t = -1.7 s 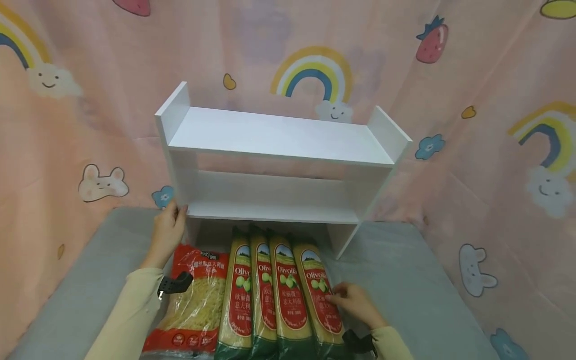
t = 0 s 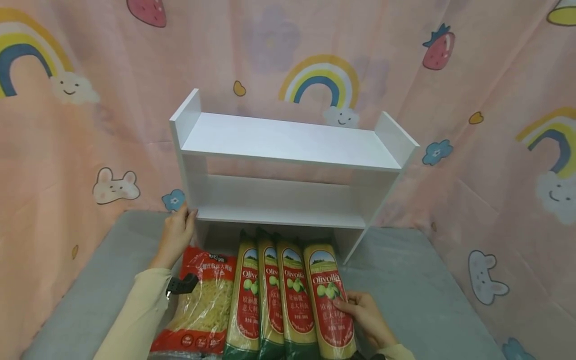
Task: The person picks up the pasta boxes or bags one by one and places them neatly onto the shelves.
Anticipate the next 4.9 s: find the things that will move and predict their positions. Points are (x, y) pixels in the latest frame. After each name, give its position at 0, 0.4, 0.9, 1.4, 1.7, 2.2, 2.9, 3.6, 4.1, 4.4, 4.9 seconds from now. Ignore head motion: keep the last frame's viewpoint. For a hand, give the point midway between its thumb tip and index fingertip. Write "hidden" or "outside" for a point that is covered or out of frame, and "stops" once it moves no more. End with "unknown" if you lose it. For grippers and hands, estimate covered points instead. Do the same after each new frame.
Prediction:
green and red spaghetti packet: (329, 298) (335, 291) (334, 298) (338, 297) (332, 261) (308, 194) (272, 141) (248, 135) (246, 138) (245, 138) (240, 138)
right hand: (340, 298) (344, 288) (348, 302) (355, 295) (349, 262) (322, 190) (286, 135) (263, 128) (265, 148) (276, 166) (266, 169)

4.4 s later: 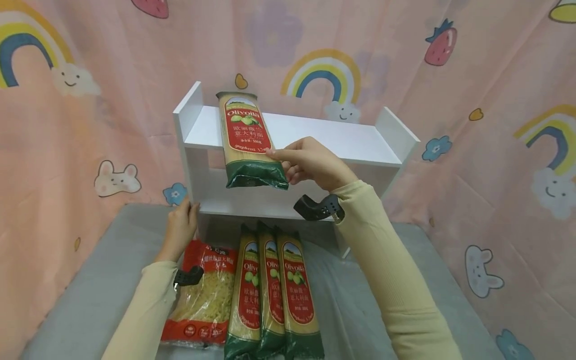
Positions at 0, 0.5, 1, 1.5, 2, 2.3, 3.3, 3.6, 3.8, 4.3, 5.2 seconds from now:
right hand: (278, 161) (269, 163) (290, 193) (310, 237) (319, 268) (322, 283) (317, 289) (315, 293) (314, 295) (314, 290) (311, 295)

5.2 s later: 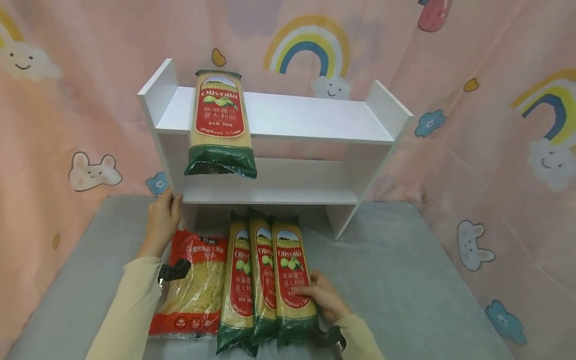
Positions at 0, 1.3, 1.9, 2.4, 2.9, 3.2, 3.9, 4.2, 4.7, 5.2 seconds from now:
green and red spaghetti packet: (292, 277) (296, 276) (297, 279) (299, 278) (301, 279) (305, 281) (311, 286) (319, 281) (328, 271) (332, 266)
right hand: (305, 281) (303, 279) (305, 280) (308, 286) (313, 288) (315, 293) (326, 300) (333, 293) (345, 287) (353, 284)

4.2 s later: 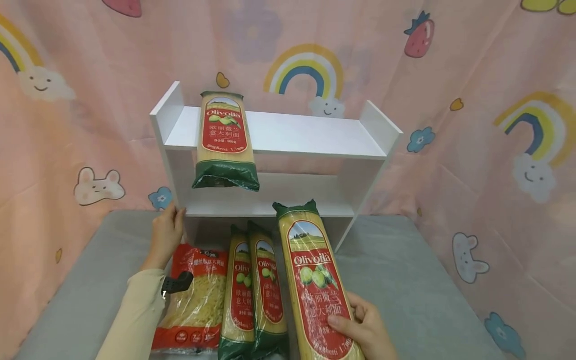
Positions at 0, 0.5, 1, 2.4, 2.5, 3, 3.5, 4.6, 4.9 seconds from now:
green and red spaghetti packet: (319, 288) (326, 278) (330, 271) (306, 210) (305, 205) (298, 181) (293, 156) (285, 145) (284, 143)
right hand: (332, 301) (344, 295) (351, 290) (319, 218) (317, 210) (312, 186) (305, 158) (304, 176) (305, 171)

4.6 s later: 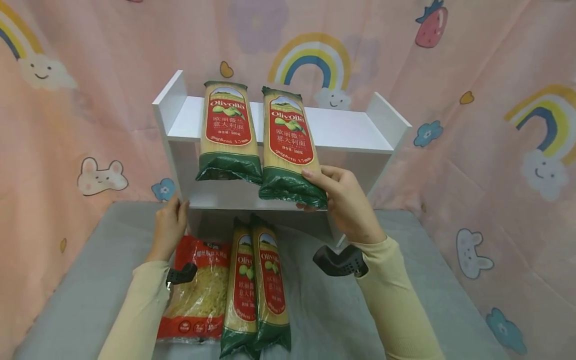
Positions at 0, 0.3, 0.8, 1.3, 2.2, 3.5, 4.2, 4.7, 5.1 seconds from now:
green and red spaghetti packet: (289, 138) (288, 136) (282, 129) stops
right hand: (309, 170) (310, 165) (305, 155) (312, 161) (312, 208) (302, 269) (294, 284) (291, 288) (288, 295)

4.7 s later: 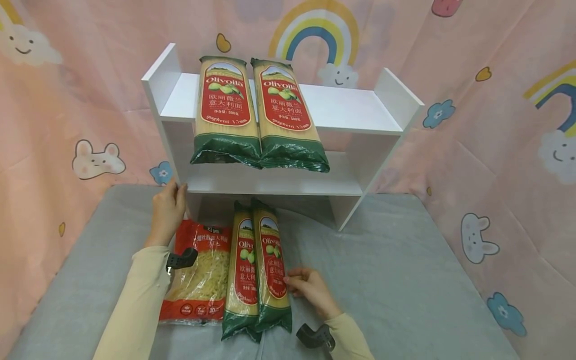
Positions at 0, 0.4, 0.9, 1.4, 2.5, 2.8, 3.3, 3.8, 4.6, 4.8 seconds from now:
green and red spaghetti packet: (273, 262) (273, 262) (273, 262) (273, 264) (278, 265) (280, 263) (284, 266) (289, 270) (316, 285) (326, 286)
right hand: (294, 275) (290, 282) (290, 283) (287, 280) (286, 279) (289, 275) (295, 275) (302, 279) (334, 300) (344, 302)

